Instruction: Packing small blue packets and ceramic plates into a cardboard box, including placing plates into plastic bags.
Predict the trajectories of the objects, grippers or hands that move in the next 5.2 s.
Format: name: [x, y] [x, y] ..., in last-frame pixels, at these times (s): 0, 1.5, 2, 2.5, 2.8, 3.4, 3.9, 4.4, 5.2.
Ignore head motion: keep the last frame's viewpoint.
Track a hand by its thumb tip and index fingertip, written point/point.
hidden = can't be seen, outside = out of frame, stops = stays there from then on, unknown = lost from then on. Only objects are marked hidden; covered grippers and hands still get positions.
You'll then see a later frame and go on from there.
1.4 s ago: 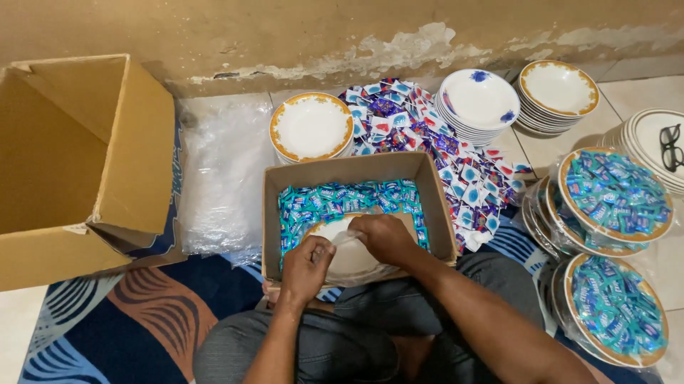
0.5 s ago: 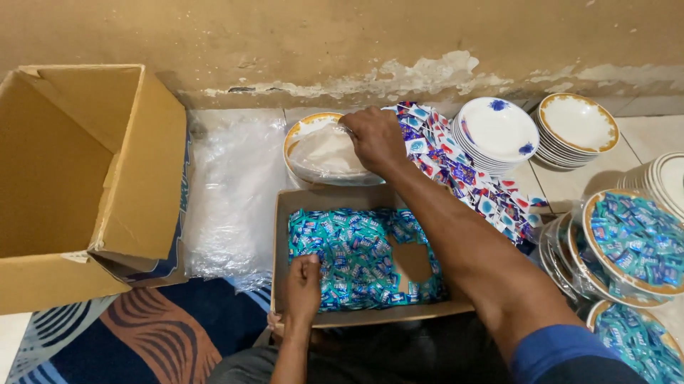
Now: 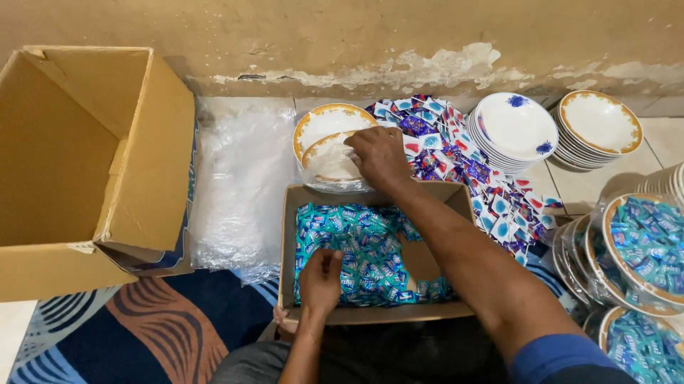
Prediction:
handful of blue packets: hidden hidden hidden hidden [432, 262] hidden hidden [418, 259] [425, 256]
handful of blue packets: hidden hidden hidden hidden hidden [319, 257] [304, 257] [311, 255] [323, 253]
left hand: [339, 254]/[339, 259] [343, 259]/[337, 268] [354, 280]/[341, 289] [343, 279]/[342, 262] [331, 296]/[337, 294] [319, 250]/[313, 258] [321, 252]/[315, 251] [328, 272]/[330, 265] [322, 266]/[318, 264]
right hand: [352, 155]/[347, 143] [417, 244]/[412, 239] [411, 288]/[393, 293] [419, 240]/[419, 256] [458, 228]/[420, 243] [415, 248]/[407, 248] [416, 288]/[406, 272] [417, 249]/[413, 260] [412, 252]/[419, 256]

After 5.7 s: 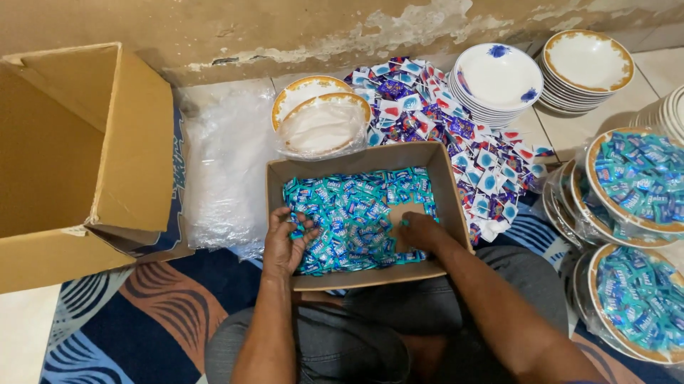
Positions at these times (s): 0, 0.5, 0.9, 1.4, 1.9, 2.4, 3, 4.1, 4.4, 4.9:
handful of blue packets: [410, 209] [410, 205] [408, 203] [364, 203] [323, 98] stops
handful of blue packets: [296, 226] [304, 231] [309, 234] [301, 202] [302, 123] stops
left hand: [298, 227]/[288, 211] [308, 259]/[310, 263] [305, 222]/[306, 223] [277, 177]/[294, 182] [285, 135]/[295, 139] [314, 255]/[319, 258] [293, 216]/[288, 213] [294, 214]/[300, 217] [306, 233]/[308, 232] [320, 240]/[325, 243]
right hand: [401, 225]/[402, 220] [436, 176]/[398, 191] [429, 178]/[397, 187] [383, 173]/[352, 192] [382, 122]/[356, 135] [401, 216]/[402, 216] [403, 258]/[401, 256] [395, 250]/[398, 249] [403, 220]/[390, 205] [395, 209]/[392, 212]

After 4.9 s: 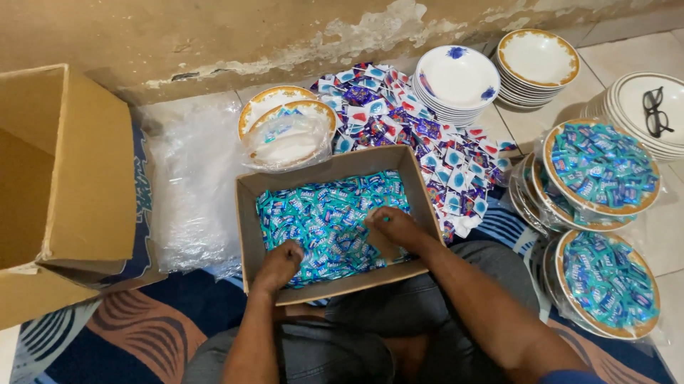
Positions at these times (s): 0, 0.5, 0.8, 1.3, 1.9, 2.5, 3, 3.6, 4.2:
handful of blue packets: [281, 241] [282, 241] [280, 245] [295, 263] [264, 165] [274, 139] stops
handful of blue packets: [373, 222] [376, 222] [378, 222] [345, 235] [304, 155] [289, 131] stops
left hand: [296, 254]/[303, 255] [280, 236]/[278, 235] [276, 232]/[275, 231] [293, 244]/[294, 242] [226, 143]/[247, 153] [276, 196]/[282, 202] [295, 262]/[301, 257] [261, 223]/[258, 224] [301, 275]/[308, 273]
right hand: [368, 216]/[366, 219] [376, 256]/[375, 258] [370, 229]/[364, 223] [344, 240]/[336, 236] [313, 126]/[297, 143] [355, 159]/[336, 166] [377, 224]/[378, 224] [391, 251]/[392, 254] [378, 217]/[380, 207]

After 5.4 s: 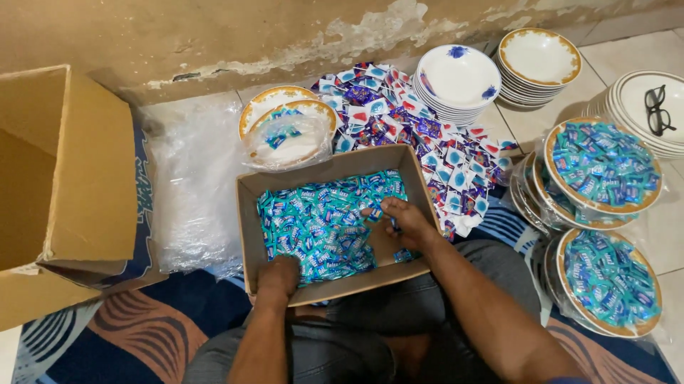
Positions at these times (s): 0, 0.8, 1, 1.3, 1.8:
left hand: [291, 274]/[292, 277] [257, 224]/[279, 220] [261, 223]/[277, 226] stops
right hand: [381, 203]/[382, 205] [371, 241]/[365, 238] [369, 242]/[361, 242] [371, 245]/[355, 242] [391, 186]/[366, 209]

